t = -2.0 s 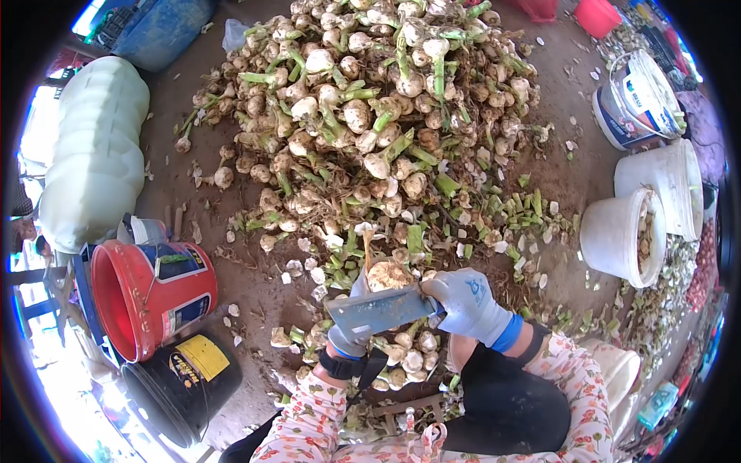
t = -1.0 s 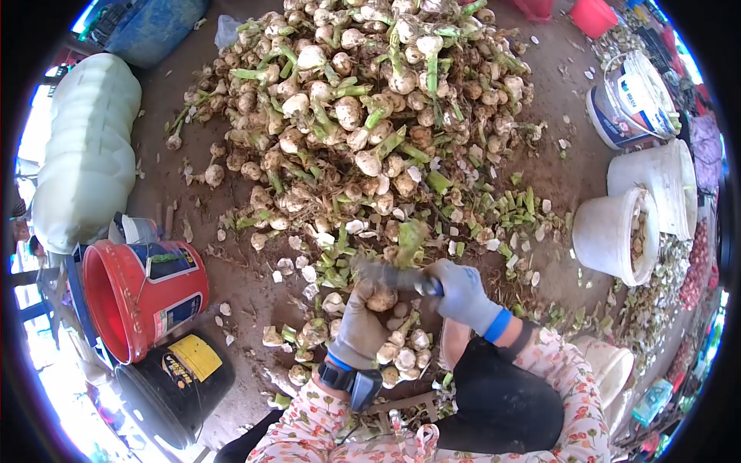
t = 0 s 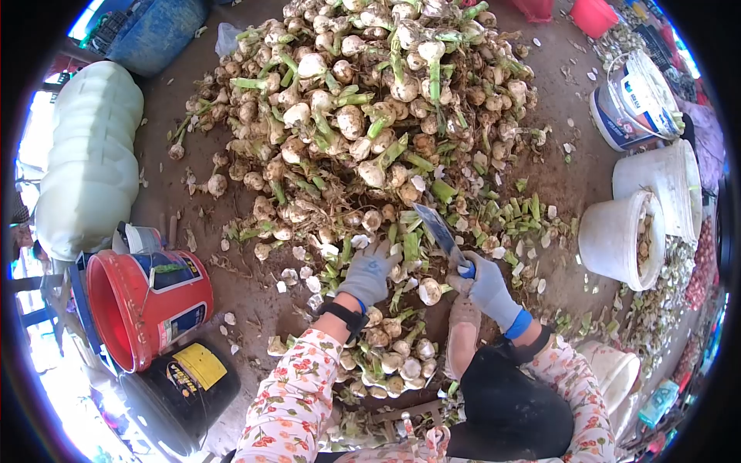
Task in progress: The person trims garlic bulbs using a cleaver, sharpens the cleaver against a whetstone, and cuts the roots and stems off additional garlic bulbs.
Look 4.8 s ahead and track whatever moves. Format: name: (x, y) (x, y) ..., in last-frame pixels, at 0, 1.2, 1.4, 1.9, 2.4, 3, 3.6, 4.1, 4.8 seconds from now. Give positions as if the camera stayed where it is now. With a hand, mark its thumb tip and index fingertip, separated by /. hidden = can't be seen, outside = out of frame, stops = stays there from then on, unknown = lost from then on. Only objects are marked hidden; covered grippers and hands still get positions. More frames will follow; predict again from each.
cleaver with blue collar: (439, 233) (388, 321) (467, 267) (441, 292) (447, 233) (483, 233) (477, 234) (416, 232) (374, 331)
garlic bulb: hidden (390, 293) (389, 310) (387, 306) hidden hidden hidden hidden hidden
garlic bulb: (372, 220) (372, 220) (372, 220) (372, 220) (530, 235) (686, 255) hidden hidden hidden
garlic bulb: hidden hidden hidden hidden hidden hidden (361, 241) (408, 288) (382, 300)
left hand: (382, 273)/(396, 252) (397, 315)/(394, 284) (391, 329)/(402, 288) (383, 301)/(395, 289) (392, 213)/(382, 198) (533, 271)/(512, 225) (368, 242)/(342, 236) (413, 314)/(398, 274) (387, 327)/(387, 300)
right hand: (454, 280)/(458, 261) (432, 321)/(428, 302) (460, 273)/(466, 262) (437, 292)/(437, 275) (452, 277)/(459, 267) (473, 270)/(476, 269) (470, 274)/(474, 269) (416, 283)/(419, 269) (423, 325)/(416, 307)

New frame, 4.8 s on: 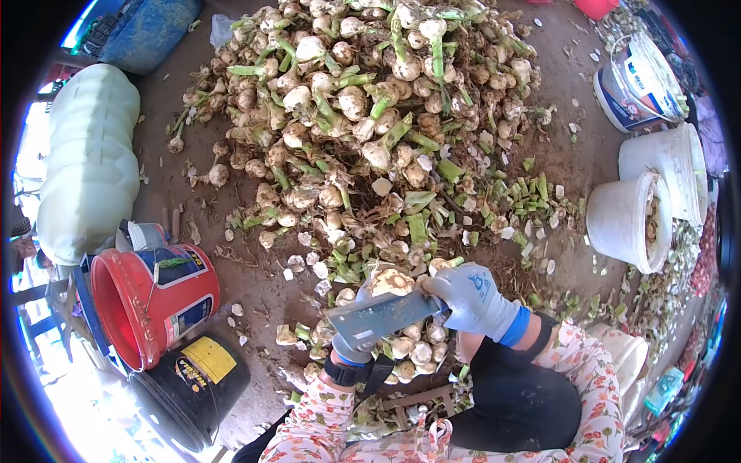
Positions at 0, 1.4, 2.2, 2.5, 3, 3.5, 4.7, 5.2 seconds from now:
cleaver with blue collar: (384, 316) (433, 231) (390, 294) (401, 311) (400, 266) (379, 309) (420, 219) (365, 299)
garlic bulb: hidden (363, 225) (383, 315) (395, 288) (392, 289) (381, 282) hidden hidden
garlic bulb: (331, 196) (331, 196) (331, 196) (331, 196) (331, 196) (331, 196) (341, 198) (369, 260)
left hand: (398, 311)/(397, 284) (373, 233)/(357, 231) (391, 293)/(393, 267) (388, 311)/(394, 288) (406, 316)/(395, 269) (392, 305)/(376, 271) (362, 211)/(328, 196) (390, 295)/(371, 246)
right hand: (435, 308)/(427, 289) (450, 273)/(453, 259) (435, 296)/(425, 273) (434, 307)/(429, 288) (434, 289)/(436, 273) (430, 303)/(420, 286) (441, 261)/(449, 237) (424, 300)/(412, 279)

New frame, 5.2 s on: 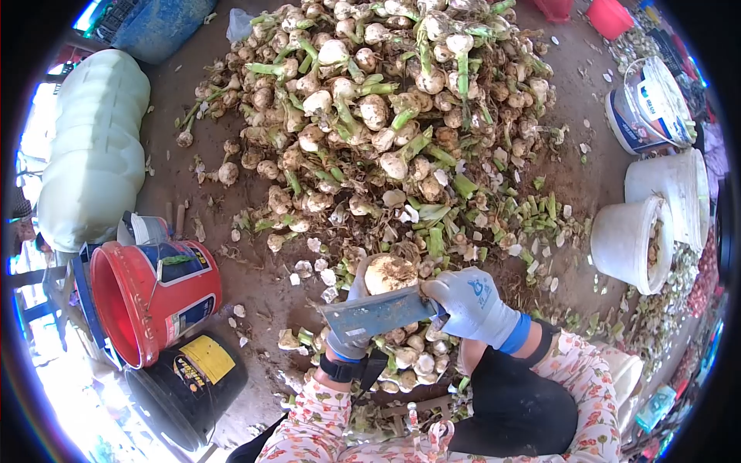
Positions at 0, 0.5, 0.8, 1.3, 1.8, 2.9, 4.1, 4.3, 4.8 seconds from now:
cleaver with blue collar: (380, 313) (456, 231) (468, 210) (457, 232) (436, 233) (419, 237) (386, 295) (379, 308) (435, 231)
garlic bulb: (390, 275) (393, 311) (399, 302) (389, 332) hidden hidden hidden hidden hidden
garlic bulb: (360, 205) (360, 205) (360, 205) (360, 205) (368, 242) (409, 304) hidden hidden hidden
garlic bulb: (353, 256) (353, 256) (353, 256) (353, 256) (353, 256) (353, 256) (383, 265) (386, 275) (400, 290)
left hand: (407, 310)/(389, 259) (366, 328)/(403, 278) (404, 314)/(396, 272) (385, 309)/(380, 296) (381, 268)/(373, 234) (427, 305)/(419, 298) (400, 299)/(380, 248) (408, 298)/(389, 259) (412, 327)/(411, 256)
right hand: (438, 316)/(429, 295) (467, 266)/(471, 257) (457, 267)/(457, 262) (463, 273)/(469, 258) (458, 280)/(463, 261) (437, 282)/(440, 260) (440, 291)/(435, 274) (436, 307)/(430, 290) (438, 288)/(434, 280)

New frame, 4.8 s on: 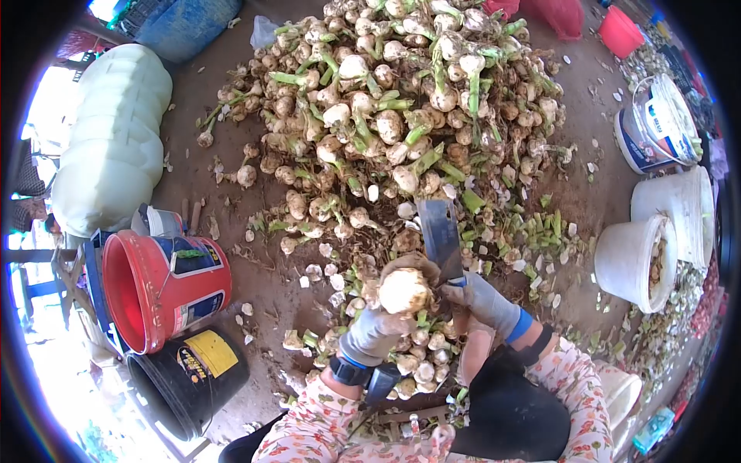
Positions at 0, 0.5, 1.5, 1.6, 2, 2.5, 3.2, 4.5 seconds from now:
cleaver with blue collar: (441, 241) (466, 299) (400, 282) (392, 292) (396, 313) (445, 249) (410, 258) (422, 232)
garlic bulb: (404, 291) (390, 315) hidden hidden hidden hidden hidden hidden
garlic bulb: (359, 218) (359, 218) (391, 261) (390, 267) (401, 290) (384, 330) hidden hidden
left hand: (413, 325)/(417, 261) (406, 311)/(413, 298) (404, 290)/(392, 248) (409, 291)/(391, 256) (411, 314)/(406, 281) (405, 338)/(379, 294) (318, 246)/(298, 239) (403, 323)/(389, 260)
right hand: (441, 295)/(438, 288) (455, 296)/(464, 271) (445, 294)/(439, 274) (444, 300)/(437, 280) (440, 302)/(433, 288) (428, 305)/(432, 296) (424, 298)/(432, 285) (417, 282)/(416, 282)

